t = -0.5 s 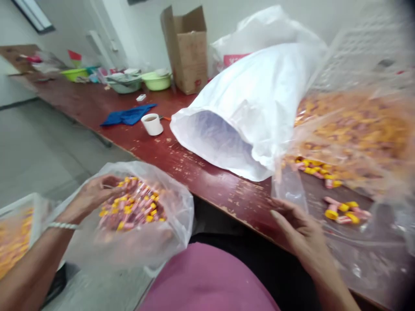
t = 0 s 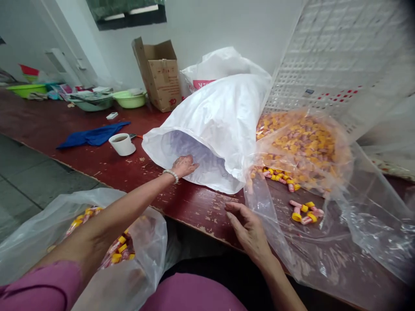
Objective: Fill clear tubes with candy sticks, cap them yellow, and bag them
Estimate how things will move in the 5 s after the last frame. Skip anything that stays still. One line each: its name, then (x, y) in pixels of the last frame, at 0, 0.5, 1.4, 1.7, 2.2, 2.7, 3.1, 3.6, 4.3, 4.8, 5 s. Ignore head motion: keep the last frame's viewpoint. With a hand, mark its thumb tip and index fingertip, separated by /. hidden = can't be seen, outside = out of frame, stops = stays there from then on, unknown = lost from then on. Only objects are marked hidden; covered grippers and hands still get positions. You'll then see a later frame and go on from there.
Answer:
bunch of clear tubes: hidden hidden (225, 187) (227, 197) (229, 199) (244, 215) (256, 232) (240, 216) (252, 232) (253, 238) (245, 225)
pink candy stick with yellow cap: hidden hidden hidden hidden (315, 214) (259, 222) (262, 240) (247, 218) (254, 238) (261, 245) (252, 231)
pink candy stick with yellow cap: hidden hidden hidden hidden hidden hidden hidden (300, 214) (261, 229) (255, 232) (245, 219)
left hand: (199, 164)/(194, 163) (218, 168)/(207, 158) (237, 204)/(231, 174) (235, 211)/(231, 193) (241, 215)/(237, 195) (243, 224)/(252, 206) (253, 242)/(266, 223) (253, 236)/(245, 204) (257, 246)/(264, 211) (255, 253)/(265, 220) (253, 244)/(255, 208)
right hand: (230, 213)/(225, 206) (220, 199)/(216, 194) (222, 192)/(230, 176) (236, 206)/(240, 188) (308, 220)/(299, 215) (268, 230)/(253, 214) (281, 203)/(287, 187) (298, 214)/(294, 209) (272, 240)/(260, 219) (282, 204)/(278, 185) (301, 205)/(294, 198)

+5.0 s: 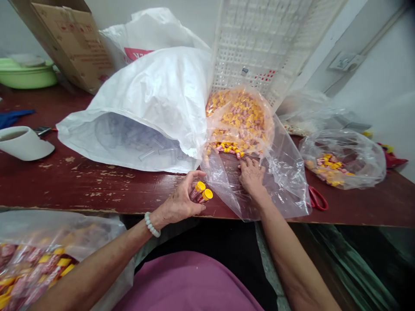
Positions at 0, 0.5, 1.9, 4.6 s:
bunch of clear tubes: (198, 194) (202, 195) (191, 196) (119, 192)
pink candy stick with yellow cap: (245, 164) (219, 188) hidden hidden
pink candy stick with yellow cap: hidden (254, 169) (254, 169) (249, 157)
left hand: (206, 207)/(206, 177) (202, 206)/(208, 179) (194, 208)/(198, 193) (141, 193)/(137, 180)
right hand: (243, 167)/(239, 163) (213, 190)/(206, 190) (177, 212)/(182, 188) (253, 158)/(257, 154)

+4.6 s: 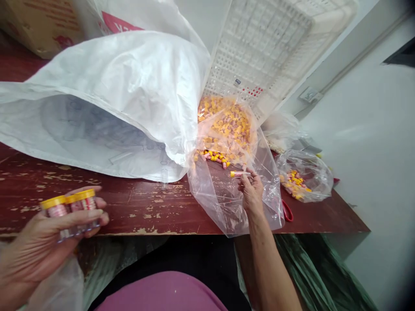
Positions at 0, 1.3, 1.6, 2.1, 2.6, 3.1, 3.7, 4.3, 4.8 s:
bunch of clear tubes: (73, 216) (113, 282) outside hidden hidden hidden hidden hidden hidden
bunch of clear tubes: hidden hidden hidden hidden hidden hidden hidden (129, 176) (156, 182)
left hand: (110, 216)/(104, 195) (134, 289)/(140, 257) outside unknown
right hand: (242, 173)/(245, 169) (99, 308)/(107, 257) outside/(93, 241) (129, 252)/(123, 235) (173, 200)/(169, 195) (162, 179)/(162, 172) (136, 155)/(134, 149) (125, 175)/(128, 165) (156, 181)/(165, 163)

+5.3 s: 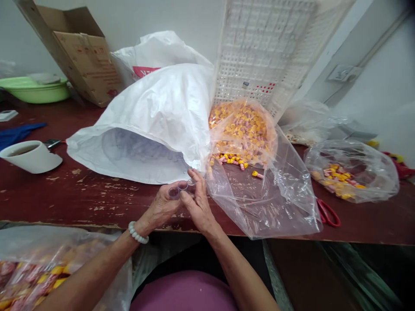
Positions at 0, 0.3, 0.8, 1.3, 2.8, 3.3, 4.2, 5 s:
bunch of clear tubes: (182, 189) (181, 197) (182, 197) (180, 200) (173, 201) (184, 204) (199, 217) (193, 207)
pink candy stick with yellow cap: (257, 175) (257, 175) (257, 175) (255, 174) (181, 192) (192, 194) hidden hidden
left hand: (191, 198)/(191, 188) (190, 198)/(190, 192) (186, 195)/(193, 185) (194, 197)/(192, 192) (184, 197)/(181, 195) (195, 203)/(191, 199) (215, 226)/(214, 218) (205, 212)/(204, 214)
right hand: (178, 193)/(187, 172) (191, 194)/(188, 182) (186, 211)/(187, 192) (254, 172)/(249, 169) (204, 169)/(203, 165) (236, 171)/(233, 170) (199, 177)/(201, 173) (192, 197)/(188, 184)

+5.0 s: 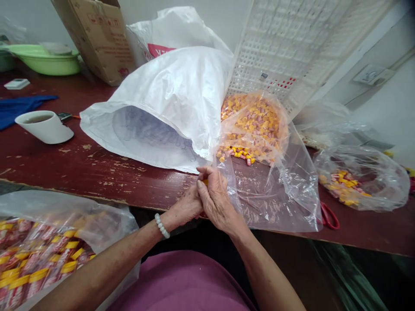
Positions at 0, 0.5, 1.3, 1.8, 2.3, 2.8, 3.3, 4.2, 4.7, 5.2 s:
bunch of clear tubes: (203, 192) (207, 203) (195, 200) (166, 214) (22, 269) hidden hidden hidden hidden hidden
bunch of clear tubes: hidden hidden hidden hidden hidden hidden hidden (182, 161) (183, 153) (201, 161)
left hand: (213, 198)/(213, 200) (218, 208)/(215, 201) (205, 203)/(206, 196) (180, 213)/(179, 209) (45, 256)/(37, 252) (135, 156)/(141, 152) (205, 138)/(205, 132) (182, 166)/(187, 155) (186, 156)/(192, 148) (204, 168)/(207, 155)
right hand: (204, 182)/(201, 170) (211, 161)/(212, 148) (189, 218)/(204, 171) (171, 227)/(175, 189) (194, 208)/(195, 188) (208, 193)/(208, 187) (211, 192)/(208, 188) (210, 193)/(206, 189) (209, 192)/(205, 187) (214, 161)/(215, 150)

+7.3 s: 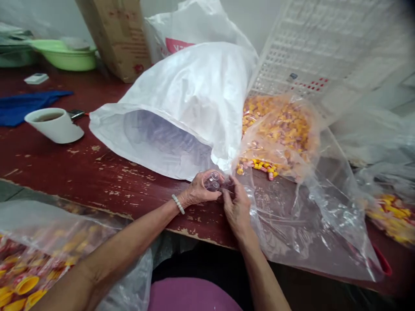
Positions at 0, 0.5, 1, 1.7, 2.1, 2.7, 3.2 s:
left hand: (221, 195)/(222, 182) (225, 198)/(222, 173) (224, 197)/(224, 178) (224, 198)/(224, 182) (223, 200)/(224, 182) (225, 200)/(225, 190) (228, 200)/(227, 191)
right hand: (226, 190)/(229, 177) (225, 196)/(231, 177) (220, 202)/(228, 180) (215, 205)/(233, 179) (214, 206)/(234, 179) (226, 207)/(242, 181) (270, 174)/(272, 170)

